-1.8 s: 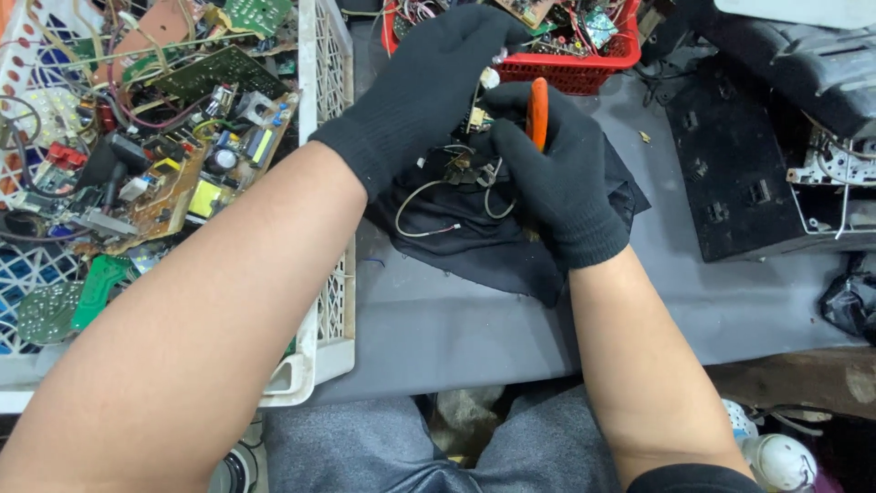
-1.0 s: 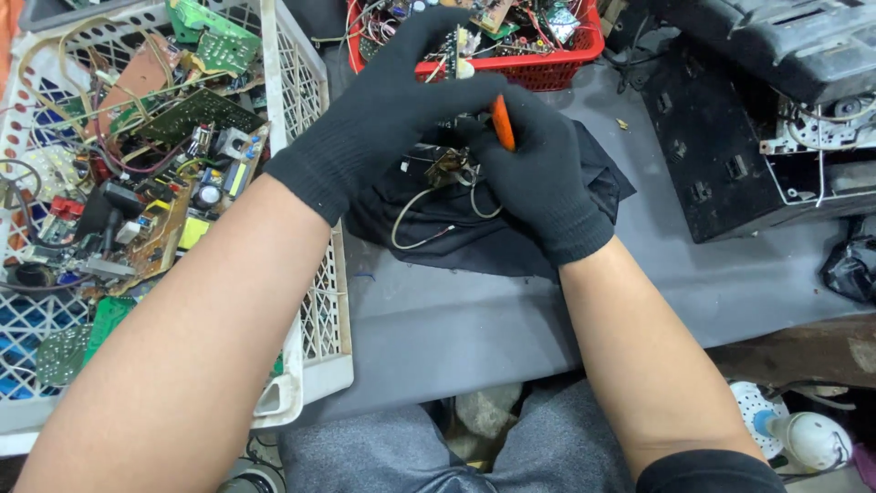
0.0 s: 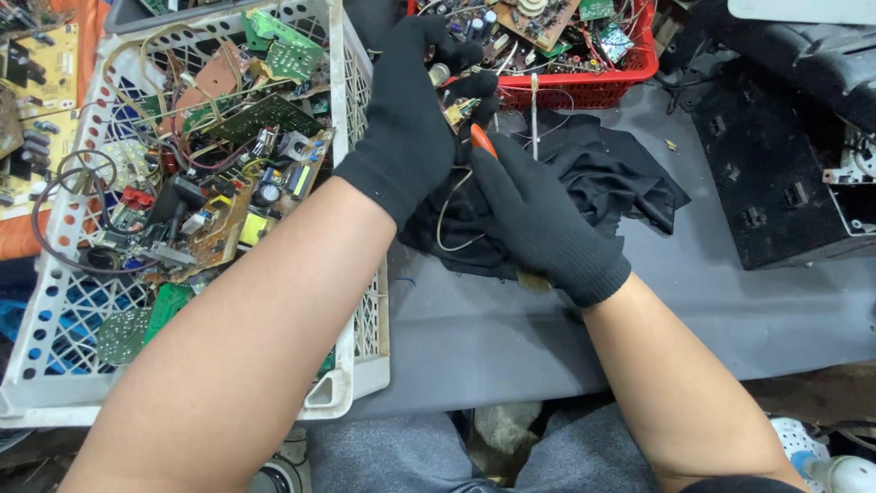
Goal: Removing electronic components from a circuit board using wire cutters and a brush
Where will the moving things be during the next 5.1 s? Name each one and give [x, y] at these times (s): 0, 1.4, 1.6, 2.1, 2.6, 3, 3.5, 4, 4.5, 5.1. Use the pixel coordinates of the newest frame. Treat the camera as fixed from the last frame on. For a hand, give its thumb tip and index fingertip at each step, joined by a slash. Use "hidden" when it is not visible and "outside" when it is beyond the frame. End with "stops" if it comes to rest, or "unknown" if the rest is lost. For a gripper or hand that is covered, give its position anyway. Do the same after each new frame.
small circuit board with wires: [456, 107] [460, 112] [459, 113] [461, 115] [460, 115] [460, 113] [474, 107] [480, 107] [483, 110] [468, 103]
orange-handled brush: [485, 144] [476, 132] [474, 130] [477, 133] [478, 131] [475, 136] [485, 131] [489, 133] [494, 138] [509, 132]
left hand: [440, 34]/[441, 55] [451, 25]/[462, 75] [449, 28]/[458, 76] [447, 27]/[456, 81] [445, 29]/[453, 75] [437, 25]/[460, 75] [465, 21]/[469, 63] [481, 33]/[491, 79] [484, 32]/[494, 87] [459, 5]/[477, 46]
right hand: [480, 171]/[469, 130] [477, 141]/[460, 165] [475, 149]/[467, 170] [474, 139]/[472, 175] [476, 138]/[470, 173] [472, 143]/[456, 163] [487, 140]/[473, 172] [489, 139]/[465, 159] [493, 140]/[467, 157] [507, 143]/[486, 156]

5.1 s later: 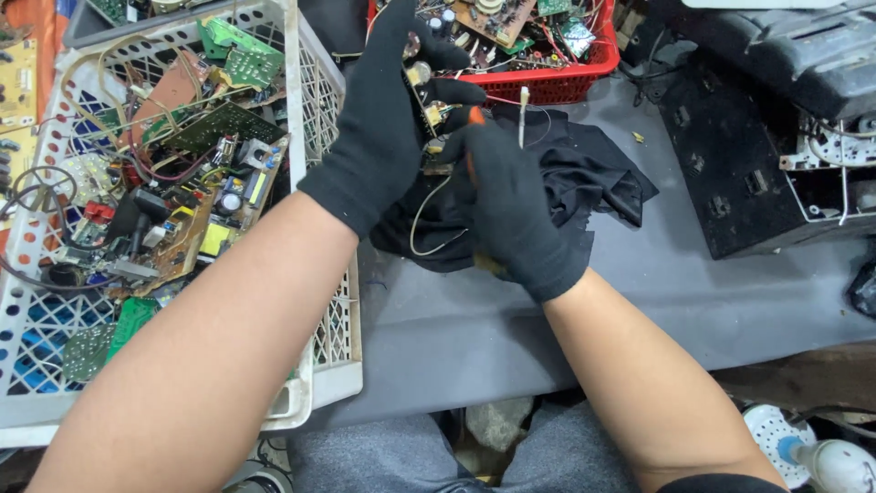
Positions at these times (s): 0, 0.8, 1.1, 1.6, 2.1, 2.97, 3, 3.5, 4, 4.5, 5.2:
small circuit board with wires: [428, 110] [427, 139] [427, 153] [427, 162] [433, 167] [435, 179] [434, 179] [428, 187] [419, 186] [433, 144] [449, 153]
orange-handled brush: [474, 137] [471, 149] [448, 151] [457, 156] [458, 164] [462, 170] [462, 172] [459, 178] [447, 178] [509, 168] [484, 177]
left hand: [411, 12]/[434, 52] [447, 33]/[475, 96] [452, 51]/[484, 115] [454, 62]/[499, 119] [461, 84]/[497, 106] [473, 91]/[474, 146] [474, 90]/[469, 150] [473, 110]/[469, 155] [475, 112]/[484, 132] [437, 43]/[486, 35] [470, 65]/[493, 28]
right hand: [472, 148]/[453, 162] [452, 163]/[453, 126] [453, 160]/[435, 127] [448, 164]/[449, 141] [450, 175]/[447, 149] [451, 177]/[467, 170] [450, 177]/[466, 170] [443, 179]/[471, 183] [421, 182]/[457, 180] [464, 147]/[447, 123] [458, 167]/[445, 138]

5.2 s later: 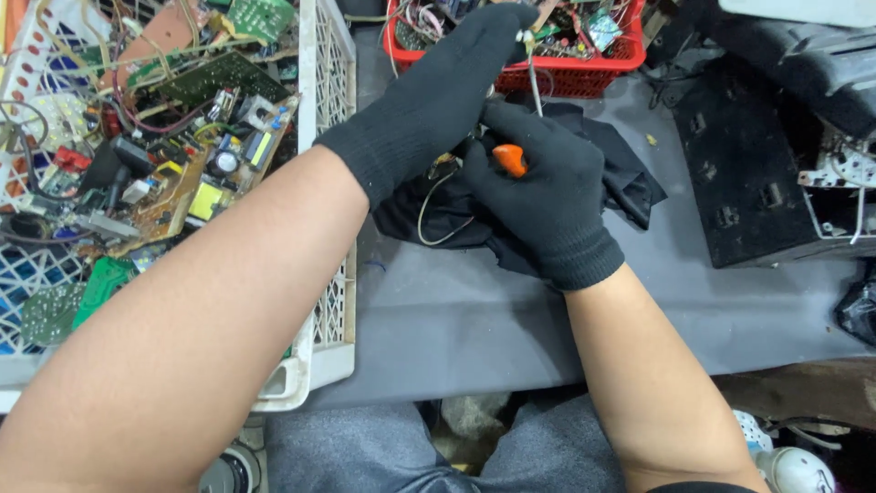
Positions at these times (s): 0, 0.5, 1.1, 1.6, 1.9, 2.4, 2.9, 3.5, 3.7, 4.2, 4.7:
small circuit board with wires: [474, 131] [469, 142] [472, 141] [473, 128] [469, 132] [468, 137] [471, 133] [472, 144] stops
orange-handled brush: [512, 160] [506, 160] [520, 149] [520, 141] [514, 140] [511, 143] [502, 155] [502, 147] [499, 150] stops
left hand: [508, 38]/[531, 3] [501, 82]/[526, 22] [502, 66]/[519, 84] [500, 27]/[541, 31] [496, 46]/[537, 34] [484, 89]/[521, 35] [485, 80]/[518, 37] [508, 70]/[525, 37] [503, 90]/[531, 43] [507, 98]/[536, 96] [508, 89]/[540, 66]
right hand: [484, 146]/[476, 114] [484, 152]/[476, 120] [506, 143]/[492, 132] [469, 140]/[471, 117] [462, 146]/[473, 128] [458, 149]/[470, 137] [485, 149]/[470, 136] [479, 155]/[466, 142] [469, 153]/[467, 140] [473, 156]/[475, 148] [471, 160]/[463, 137]

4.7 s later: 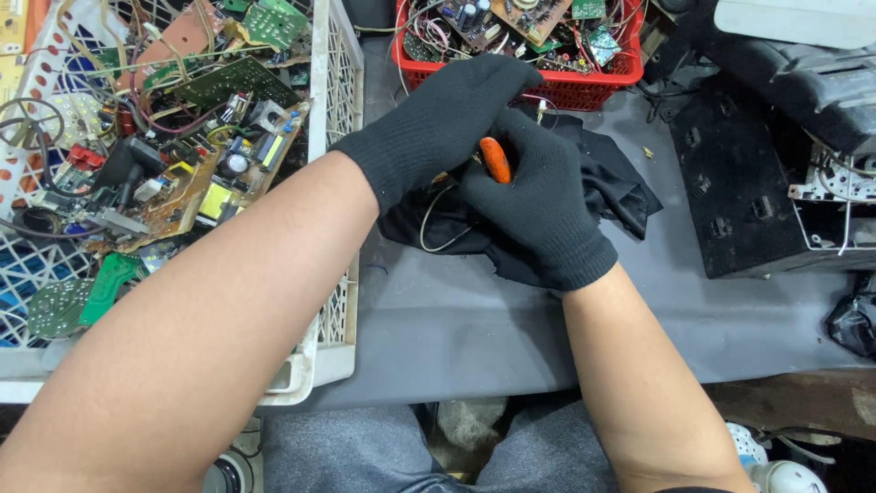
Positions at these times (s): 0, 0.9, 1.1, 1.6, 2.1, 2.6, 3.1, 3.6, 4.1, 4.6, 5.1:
small circuit board with wires: [472, 157] [468, 157] [468, 154] [470, 151] [466, 158] [464, 160] [526, 102] [488, 119] [480, 106] stops
orange-handled brush: [495, 162] [493, 164] [490, 161] [496, 154] [489, 160] [487, 162] [566, 127] [531, 144] [508, 155] [503, 154] [506, 145]
left hand: [510, 101]/[541, 80] [512, 73]/[536, 77] [505, 81]/[533, 77] [502, 110]/[523, 92] [493, 113]/[525, 67] [495, 101]/[518, 63] [537, 138]/[544, 37] [466, 161]/[537, 60] [475, 149]/[517, 75] [472, 146]/[517, 55] [475, 141]/[520, 59]
right hand: [474, 167]/[467, 145] [474, 171]/[469, 151] [473, 171]/[467, 143] [474, 167]/[469, 127] [473, 173]/[480, 160] [471, 176]/[477, 160] [525, 140]/[530, 142] [500, 157]/[502, 140] [486, 153]/[486, 113] [487, 151]/[485, 112] [492, 144]/[489, 108]

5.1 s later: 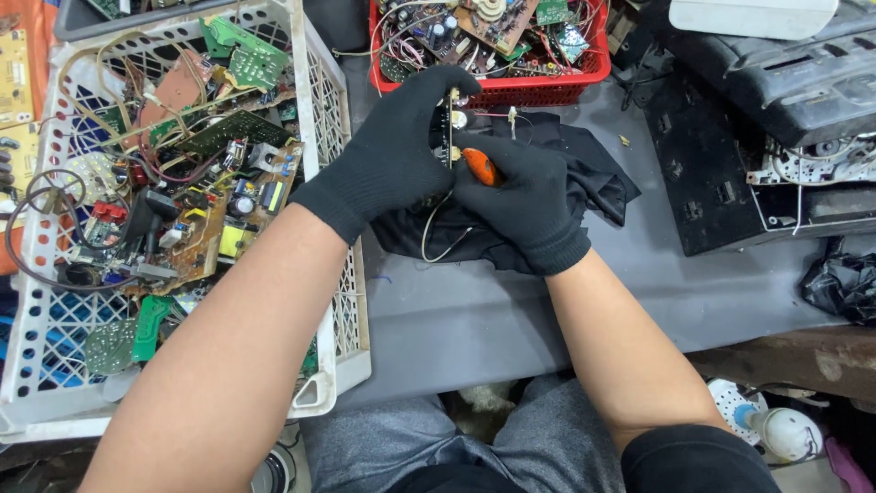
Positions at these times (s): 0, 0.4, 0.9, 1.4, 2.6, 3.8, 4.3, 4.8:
orange-handled brush: [480, 167] [482, 169] [487, 163] [479, 172] [480, 176] [496, 165] [484, 168] [530, 138]
left hand: [452, 168]/[483, 96] [468, 169]/[489, 111] [457, 170]/[485, 124] [473, 172]/[484, 124] [471, 177]/[482, 128] [440, 149]/[480, 75] [461, 147]/[481, 95] [449, 146]/[474, 84]
right hand: [468, 166]/[461, 137] [470, 182]/[471, 161] [471, 178]/[470, 166] [471, 185]/[467, 166] [469, 189]/[464, 172] [462, 156]/[460, 133] [472, 161]/[460, 135] [508, 133]/[493, 118]

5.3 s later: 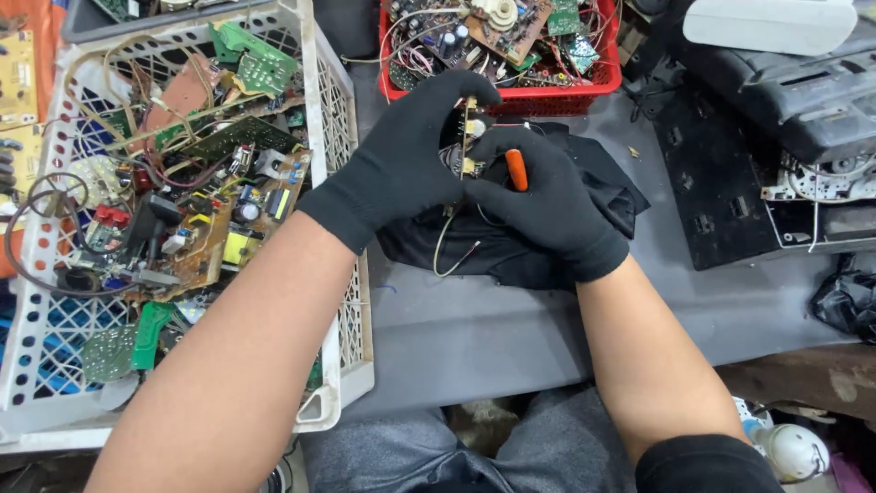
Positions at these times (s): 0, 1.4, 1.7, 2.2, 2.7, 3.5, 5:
orange-handled brush: [516, 170] [501, 183] [498, 177] [505, 175] [501, 177] [499, 178] [494, 175]
left hand: [483, 175]/[498, 101] [465, 166]/[498, 107] [461, 167]/[495, 107] [477, 172]/[495, 120] [483, 181]/[506, 133] [478, 176]/[507, 121] [477, 188]/[494, 101]
right hand: [470, 184]/[479, 157] [486, 175]/[473, 151] [487, 173]/[473, 149] [476, 184]/[475, 166] [480, 191]/[493, 186] [487, 186]/[482, 165] [467, 177]/[475, 146]

